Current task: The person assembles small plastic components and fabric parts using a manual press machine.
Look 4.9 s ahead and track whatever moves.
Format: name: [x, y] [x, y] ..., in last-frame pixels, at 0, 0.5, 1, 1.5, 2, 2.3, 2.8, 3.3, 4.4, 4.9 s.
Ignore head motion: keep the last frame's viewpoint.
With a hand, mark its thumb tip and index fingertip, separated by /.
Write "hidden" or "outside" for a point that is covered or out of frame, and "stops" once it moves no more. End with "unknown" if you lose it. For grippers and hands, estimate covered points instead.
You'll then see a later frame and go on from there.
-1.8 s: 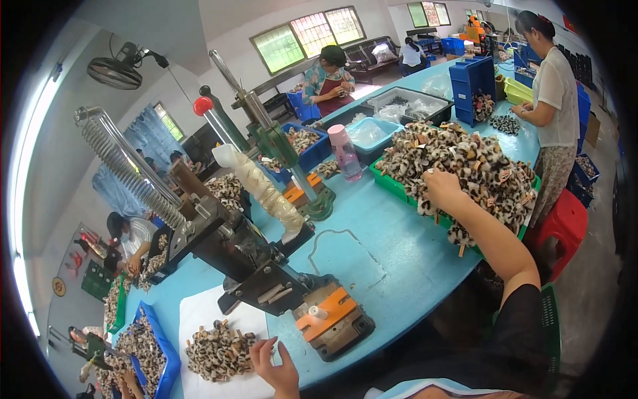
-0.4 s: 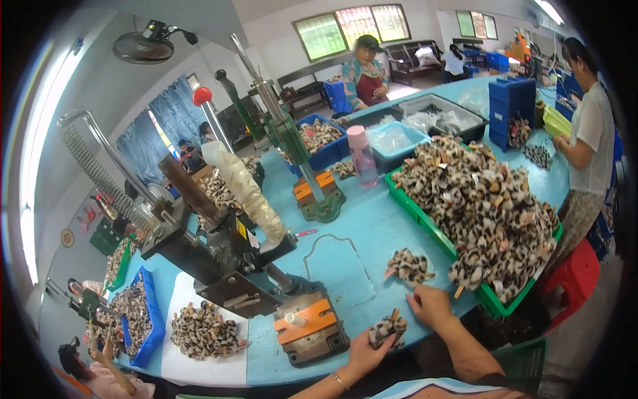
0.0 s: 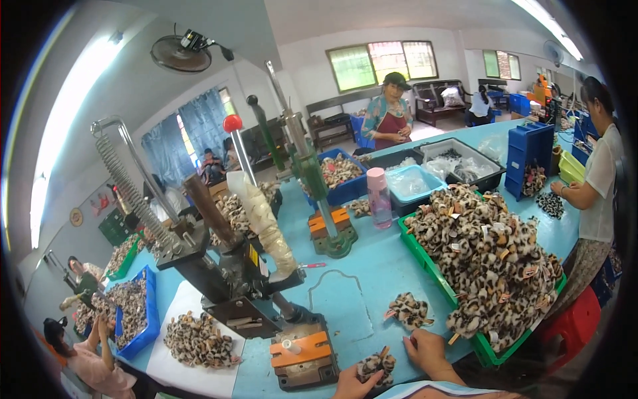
leopard-print plush fabric piece: [376, 368] [381, 361] [382, 369] [327, 384] [293, 390] [297, 385] [302, 352] [305, 356] [300, 355] [303, 351]
left hand: [381, 372]/[375, 363] [388, 371]/[379, 367] [386, 376]/[382, 364] [327, 388]/[329, 373] [285, 398]/[299, 389] [286, 384]/[305, 382] [291, 345]/[298, 343] [288, 341]/[296, 341] [306, 351]/[302, 333] [308, 351]/[305, 339]
right hand: [404, 342]/[414, 344] [410, 332]/[422, 337] [413, 338]/[421, 341] [350, 373]/[348, 365] [308, 373]/[304, 373] [302, 375]/[299, 377] [310, 338]/[308, 337] [311, 331]/[302, 331] [291, 339]/[292, 331] [324, 312]/[323, 305]

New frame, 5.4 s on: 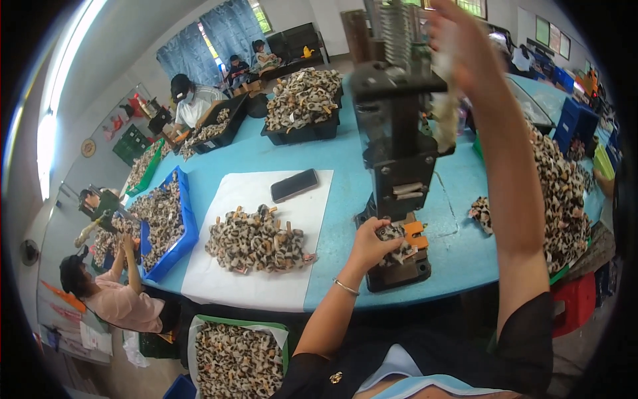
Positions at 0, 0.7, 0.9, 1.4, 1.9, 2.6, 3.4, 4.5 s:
leopard-print plush fabric piece: [397, 244] [391, 248] [389, 253] [397, 264] [399, 270] [400, 258] [396, 253] [401, 249]
cloth-wrapped press lever with red knob: [447, 55] [418, 53] [418, 53] [418, 53] [418, 53] [418, 53] [418, 53] [491, 186]
left hand: [406, 243]/[396, 231] [375, 244]/[365, 232] [375, 240]/[371, 249] [394, 265]/[383, 259] [392, 284]/[391, 269] [383, 239]/[385, 230] [393, 248]/[391, 238] [398, 244]/[390, 231]
right hand: [466, 26]/[452, 21] [444, 175]/[441, 167] [394, 233]/[393, 232] [401, 274]/[405, 255] [410, 276]/[408, 270] [395, 237]/[392, 233] [388, 239]/[384, 229] [535, 189]/[522, 198]

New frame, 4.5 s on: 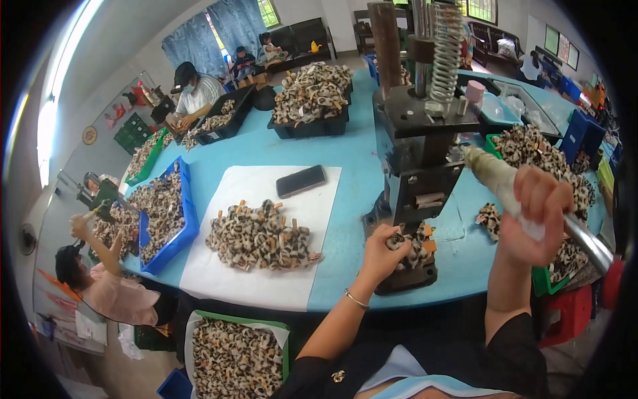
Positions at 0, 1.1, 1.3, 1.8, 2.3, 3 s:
leopard-print plush fabric piece: [411, 247] [405, 254] [407, 273] [407, 259] [409, 257] [409, 251]
cloth-wrapped press lever with red knob: [513, 190] [451, 57] stops
left hand: [408, 242]/[401, 228] [395, 255]/[395, 249] [393, 256]/[397, 254] [398, 251]/[396, 247] [398, 251]/[396, 249] [392, 236]/[388, 226]
right hand: [555, 196]/[541, 204] [401, 268]/[407, 248] [408, 278]/[411, 262] [405, 281]/[401, 256] [411, 262]/[415, 246] [413, 239]/[411, 235]

